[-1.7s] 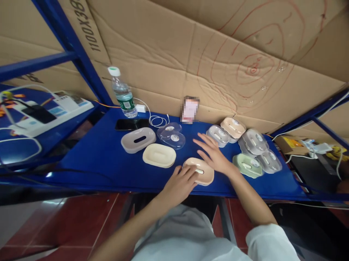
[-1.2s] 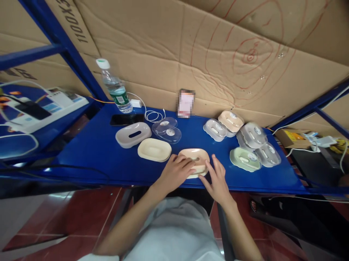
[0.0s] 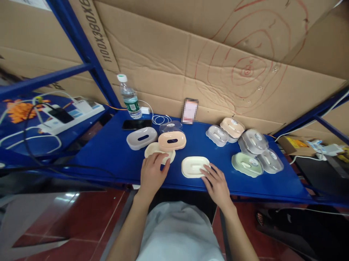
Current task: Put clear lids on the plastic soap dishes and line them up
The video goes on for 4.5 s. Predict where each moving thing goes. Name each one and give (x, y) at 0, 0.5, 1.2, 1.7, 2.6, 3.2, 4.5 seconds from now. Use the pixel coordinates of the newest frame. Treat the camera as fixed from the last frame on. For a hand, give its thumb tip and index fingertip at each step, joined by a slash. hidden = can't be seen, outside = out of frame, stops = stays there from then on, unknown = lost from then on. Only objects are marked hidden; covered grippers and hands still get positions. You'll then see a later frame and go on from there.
peach soap dish shell: (172, 141) (172, 141) (179, 138) (140, 134) stops
cream soap dish tray: (195, 167) (186, 142) (200, 148) (179, 146) (166, 138) stops
gray soap dish shell: (217, 136) (217, 136) (217, 136) (217, 136) (215, 133) (197, 174) (194, 159)
clear soap dish lid: (218, 133) (218, 133) (218, 133) (218, 133) (215, 131) (196, 168) (169, 126)
left hand: (168, 159)/(168, 156) (168, 163)/(171, 160) (169, 145)/(172, 143) (135, 144)/(133, 141) (172, 160)/(173, 149) (194, 186)/(197, 165) (190, 169)/(195, 164)
right hand: (204, 178)/(200, 170) (195, 152)/(193, 150) (208, 159)/(207, 157) (187, 154)/(184, 151) (216, 141)/(218, 132) (200, 177)/(200, 165) (208, 182)/(206, 170)

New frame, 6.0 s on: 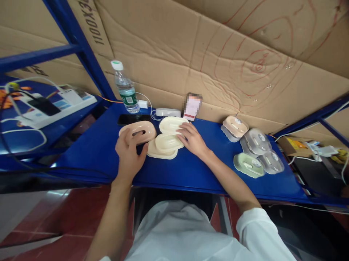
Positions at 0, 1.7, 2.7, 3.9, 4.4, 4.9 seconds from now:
peach soap dish shell: (139, 133) (130, 133) stops
cream soap dish tray: (173, 125) (157, 119) stops
green soap dish shell: (249, 165) (249, 165) (207, 168) (204, 164) (206, 165) (209, 164)
clear soap dish lid: (250, 163) (250, 163) (208, 164) (202, 156) (204, 154) (213, 138)
left hand: (148, 144)/(143, 133) (130, 144)/(118, 135) (198, 179)/(203, 165) (195, 168)/(194, 158) (196, 165)/(196, 153) (204, 176)/(205, 156)
right hand: (177, 137)/(175, 133) (196, 148)/(196, 137) (199, 177)/(201, 163) (208, 176)/(211, 162) (207, 177)/(203, 170) (207, 176)/(204, 171)

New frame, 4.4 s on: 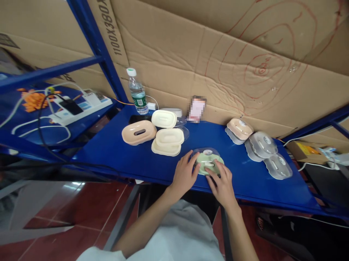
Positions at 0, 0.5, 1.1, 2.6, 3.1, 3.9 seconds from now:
peach soap dish shell: (139, 132) (139, 132) (139, 132) (139, 132) (135, 130) (134, 128)
green soap dish shell: (208, 164) (212, 163) (211, 162) (225, 160) (224, 160) (220, 159)
clear soap dish lid: (207, 154) (217, 138) stops
cream soap dish tray: hidden hidden hidden (177, 127) (171, 133) (171, 133)
left hand: (198, 163)/(199, 152) (206, 174)/(208, 155) (202, 172)/(204, 156) (171, 134)/(172, 129) (146, 140)/(143, 130) (193, 164)/(198, 155)
right hand: (209, 176)/(205, 168) (209, 175)/(206, 169) (210, 173)/(208, 171) (219, 169)/(218, 163) (189, 166)/(184, 155) (220, 171)/(223, 157)

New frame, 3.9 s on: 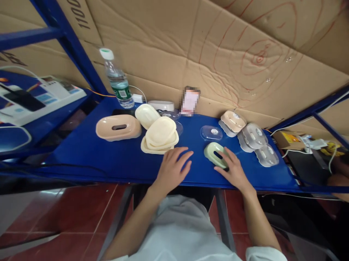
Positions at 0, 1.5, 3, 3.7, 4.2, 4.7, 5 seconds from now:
peach soap dish shell: (118, 127) (112, 130) (104, 131) stops
green soap dish shell: (217, 154) (135, 120) stops
clear soap dish lid: (212, 133) (190, 128) hidden hidden hidden hidden hidden
peach soap dish shell: (233, 121) (233, 121) (217, 147) (206, 164) (200, 156) (208, 155) (197, 138)
clear soap dish lid: (234, 119) (234, 119) (216, 145) (176, 103) (150, 104) stops
cream soap dish tray: hidden hidden hidden hidden hidden (209, 162) (201, 162)
left hand: (190, 162)/(195, 153) (129, 137)/(117, 129) (199, 169)/(204, 157) (204, 174)/(208, 169) (201, 167)/(203, 164) (199, 157)/(199, 159) (183, 145)/(184, 143)
right hand: (216, 166)/(218, 151) (197, 137)/(193, 125) (220, 153)/(218, 145) (175, 107)/(177, 103) (200, 136)/(196, 126) (206, 168)/(215, 157) (214, 168)/(213, 164)

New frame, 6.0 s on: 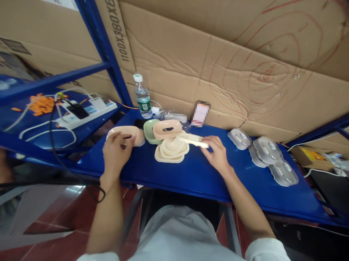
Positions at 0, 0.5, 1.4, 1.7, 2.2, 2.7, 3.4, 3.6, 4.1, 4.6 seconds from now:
cream soap dish tray: (193, 140) (173, 127) stops
gray soap dish shell: (239, 139) (239, 139) (229, 138) (225, 143) (206, 172) (209, 172) (209, 173) (211, 174) (214, 172) (210, 166)
clear soap dish lid: (240, 137) (240, 137) (230, 136) (226, 141) (207, 169) (223, 152) (172, 111) stops
left hand: (133, 136)/(129, 134) (142, 139)/(139, 134) (196, 170)/(199, 159) (216, 187)/(218, 171) (212, 188)/(205, 162) (213, 189)/(208, 167) (209, 192)/(213, 180) (213, 193)/(216, 182) (216, 188)/(218, 178) (210, 182)/(212, 173)
right hand: (202, 144)/(199, 143) (178, 137)/(175, 129) (225, 144)/(231, 134) (223, 150)/(228, 140) (218, 174)/(214, 162) (241, 159)/(228, 153) (177, 113)/(180, 103) (202, 128)/(202, 120) (216, 188)/(229, 168) (211, 184)/(225, 166)

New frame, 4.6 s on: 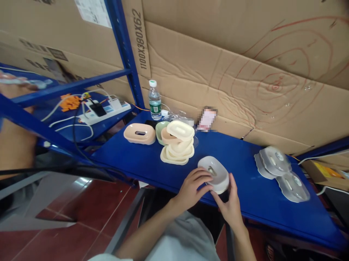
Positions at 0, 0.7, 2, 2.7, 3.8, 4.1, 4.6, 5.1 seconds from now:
gray soap dish shell: (213, 173) (157, 135) (159, 130) stops
cream soap dish tray: (219, 188) (211, 174) (211, 175) (206, 142) (180, 128) stops
gray soap dish with clear lid: (275, 160) (275, 160) (275, 160) (275, 160) (273, 158) (264, 158) (214, 181) (208, 183)
left hand: (213, 188)/(215, 180) (157, 148)/(157, 143) (163, 144)/(152, 124) (173, 159)/(175, 150) (178, 162)/(184, 159) (189, 173)/(196, 171) (207, 197)/(208, 167) (202, 196)/(206, 169)
right hand: (214, 192)/(229, 174) (212, 189)/(223, 172) (211, 191)/(214, 177) (205, 156)/(208, 149) (264, 160)/(282, 155) (260, 163)/(271, 155) (218, 197)/(218, 178) (213, 198)/(213, 178)

